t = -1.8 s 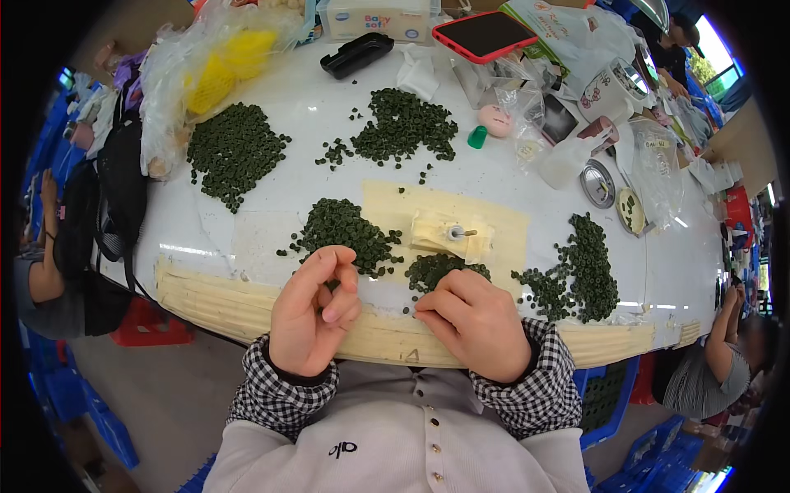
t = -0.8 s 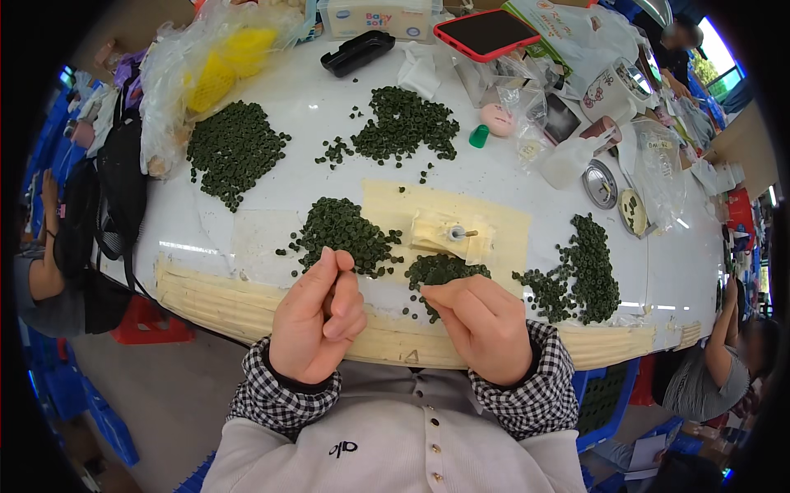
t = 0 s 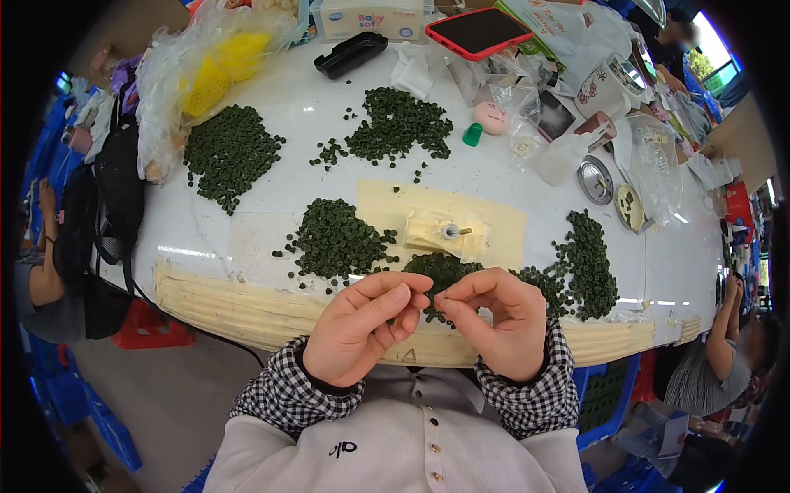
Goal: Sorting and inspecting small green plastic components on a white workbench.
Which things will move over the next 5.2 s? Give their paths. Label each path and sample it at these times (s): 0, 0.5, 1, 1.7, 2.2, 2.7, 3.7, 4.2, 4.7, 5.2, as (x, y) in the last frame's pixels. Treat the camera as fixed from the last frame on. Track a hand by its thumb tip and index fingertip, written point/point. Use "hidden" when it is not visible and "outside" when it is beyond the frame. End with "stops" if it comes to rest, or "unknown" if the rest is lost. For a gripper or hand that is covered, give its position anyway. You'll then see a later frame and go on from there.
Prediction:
left hand: (396, 289)/(423, 280) (405, 296)/(429, 285) (403, 292)/(425, 282) (413, 295)/(430, 288) (422, 311)/(435, 294) (420, 310)/(430, 300) (423, 317)/(427, 305) (414, 319)/(422, 314) stops
right hand: (449, 305)/(449, 293) (452, 305)/(455, 295) (452, 305)/(452, 291) (452, 306)/(449, 295) (450, 308)/(449, 296) (446, 306)/(447, 295) (443, 311)/(446, 303) stops

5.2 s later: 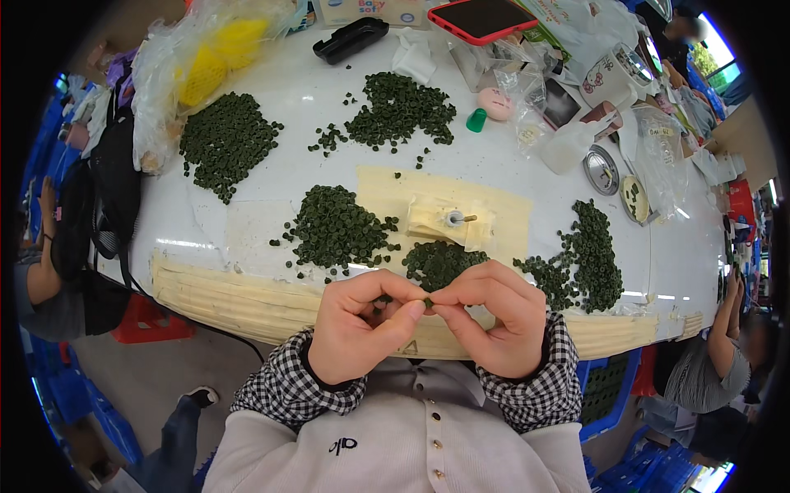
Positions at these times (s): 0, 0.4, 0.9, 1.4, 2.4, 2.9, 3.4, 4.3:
small green plastic component: (428, 303) (431, 307) (430, 305) (428, 304) (426, 322) (365, 260) (370, 265) (412, 290)
left hand: (416, 309)/(422, 302) (420, 314)/(423, 307) (419, 313)/(422, 303) (419, 313)/(417, 305) (414, 329)/(425, 310) (355, 270)/(354, 260) (360, 277)/(370, 249) (400, 295)/(406, 283)
right hand: (443, 305)/(443, 294) (446, 310)/(443, 297) (445, 309)/(441, 293) (444, 310)/(440, 295) (443, 326)/(434, 313) (447, 302)/(437, 291) (448, 301)/(437, 279) (456, 300)/(453, 285)

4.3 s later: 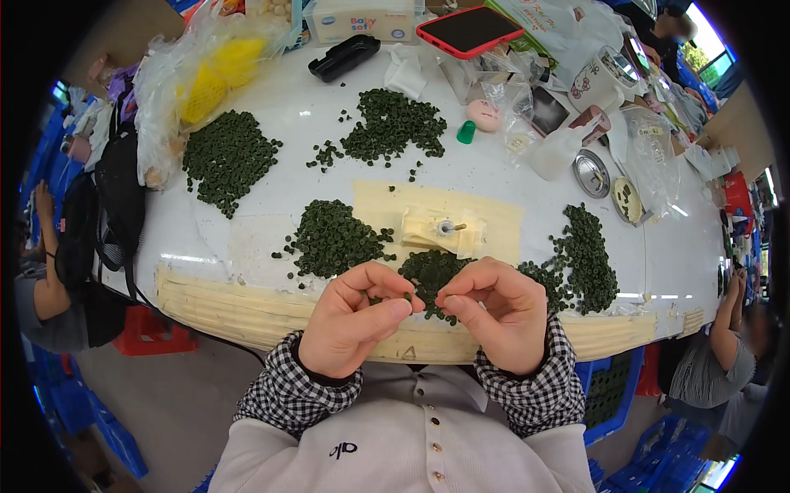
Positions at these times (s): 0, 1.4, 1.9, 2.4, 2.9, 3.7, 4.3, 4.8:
small green plastic component: (407, 297) (429, 306) (431, 303) (430, 317) (423, 311) (395, 284) hidden hidden
left hand: (396, 302)/(401, 291) (417, 319)/(420, 301) (420, 317)/(416, 301) (423, 326)/(424, 312) (413, 313)/(421, 308) (387, 291)/(391, 285) (303, 282)/(305, 248) (285, 271)/(303, 246)
right hand: (449, 305)/(446, 291) (446, 306)/(443, 295) (445, 308)/(442, 296) (440, 320)/(439, 307) (437, 313)/(434, 301) (450, 298)/(447, 284) (419, 318)/(424, 310) (454, 305)/(460, 296)

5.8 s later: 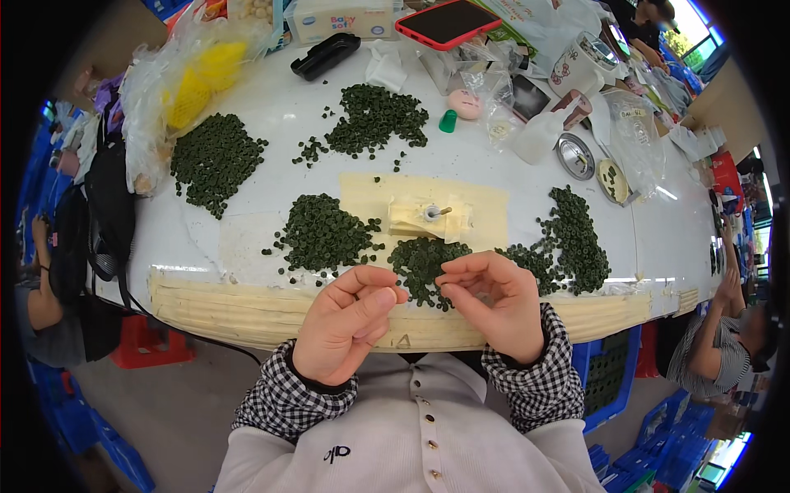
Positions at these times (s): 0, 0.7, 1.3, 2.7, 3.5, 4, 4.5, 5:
small green plastic component: hidden (415, 270) (428, 275) (427, 280) (424, 288) (354, 256) (402, 288) (401, 290)
left hand: (376, 289)/(393, 279) (397, 274)/(414, 261) (412, 281)/(419, 268) (415, 290)/(422, 278) (413, 297)/(418, 283) (347, 266)/(348, 256) (383, 298)/(391, 284) (386, 295)/(389, 282)
right hand: (452, 289)/(447, 270) (451, 280)/(447, 265) (440, 284)/(438, 266) (438, 288)/(436, 274) (438, 294)/(434, 280) (438, 291)/(436, 274) (418, 293)/(412, 277) (418, 290)/(413, 277)

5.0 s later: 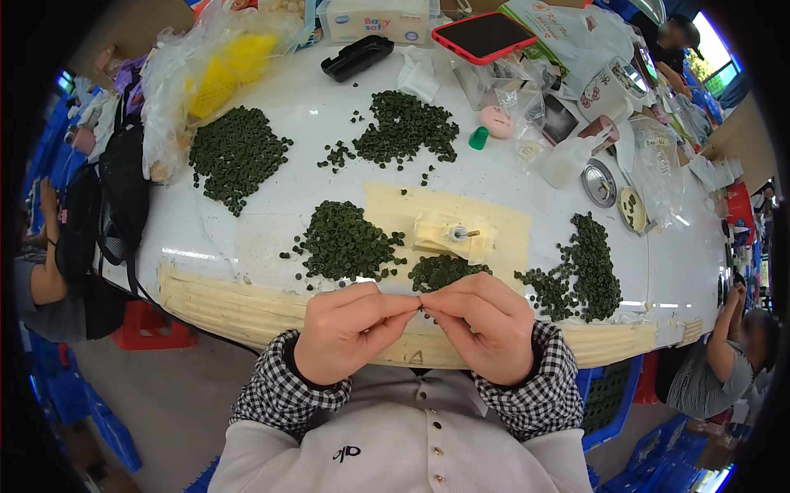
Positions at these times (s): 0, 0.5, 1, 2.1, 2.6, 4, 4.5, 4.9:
small green plastic component: hidden hidden (386, 341) hidden hidden (423, 319) (425, 317) (432, 330)
left hand: (405, 310)/(410, 298) (283, 236)/(298, 232) (364, 267)/(430, 275) (396, 330)/(404, 323) (375, 310)/(386, 301) (407, 320)/(421, 307) (411, 320)/(425, 306) (421, 337)/(429, 318)
right hand: (437, 308)/(435, 296) (442, 302)/(443, 289) (409, 346)/(401, 331) (484, 314)/(492, 307) (477, 301)/(485, 296) (473, 319)/(471, 303) (471, 323)/(470, 309) (449, 337)/(459, 326)

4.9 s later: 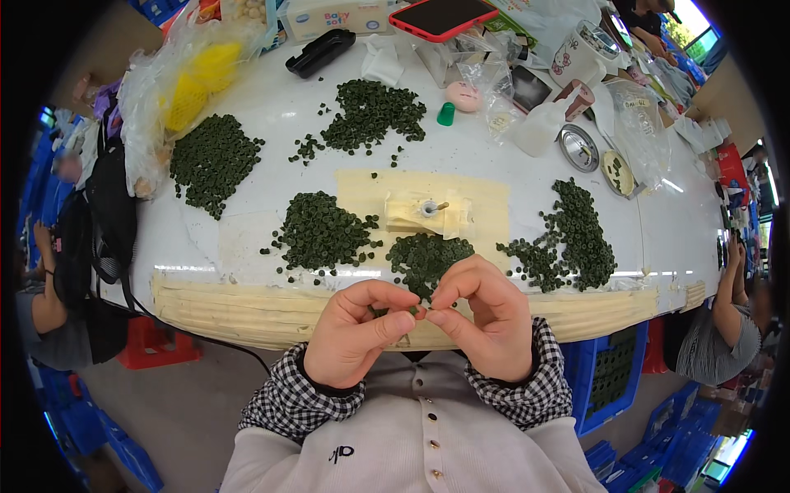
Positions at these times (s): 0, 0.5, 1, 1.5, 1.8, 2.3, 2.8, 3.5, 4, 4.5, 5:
small green plastic component: (412, 311) (418, 307) (418, 306) (422, 308) (424, 314) (423, 316) (422, 313) (329, 252) hidden hidden hidden
tiny green plastic disc: hidden hidden hidden hidden hidden hidden hidden hidden hidden (459, 290) (435, 301)
left hand: (402, 318)/(408, 298) (404, 310)/(412, 300) (398, 303)/(413, 301) (407, 306)/(421, 301) (410, 314)/(422, 304) (412, 319)/(419, 311) (411, 319)/(416, 310) (322, 262)/(320, 251) (281, 273)/(281, 238) (335, 280)/(371, 286) (383, 299)/(404, 294)
right hand: (431, 316)/(439, 304) (424, 315)/(429, 302) (427, 320)/(427, 303) (431, 320)/(431, 305) (430, 321)/(431, 309) (435, 318)/(432, 310) (432, 319)/(431, 308) (470, 294)/(475, 285) (437, 305)/(445, 296) (460, 291)/(470, 289) (450, 304)/(446, 292)

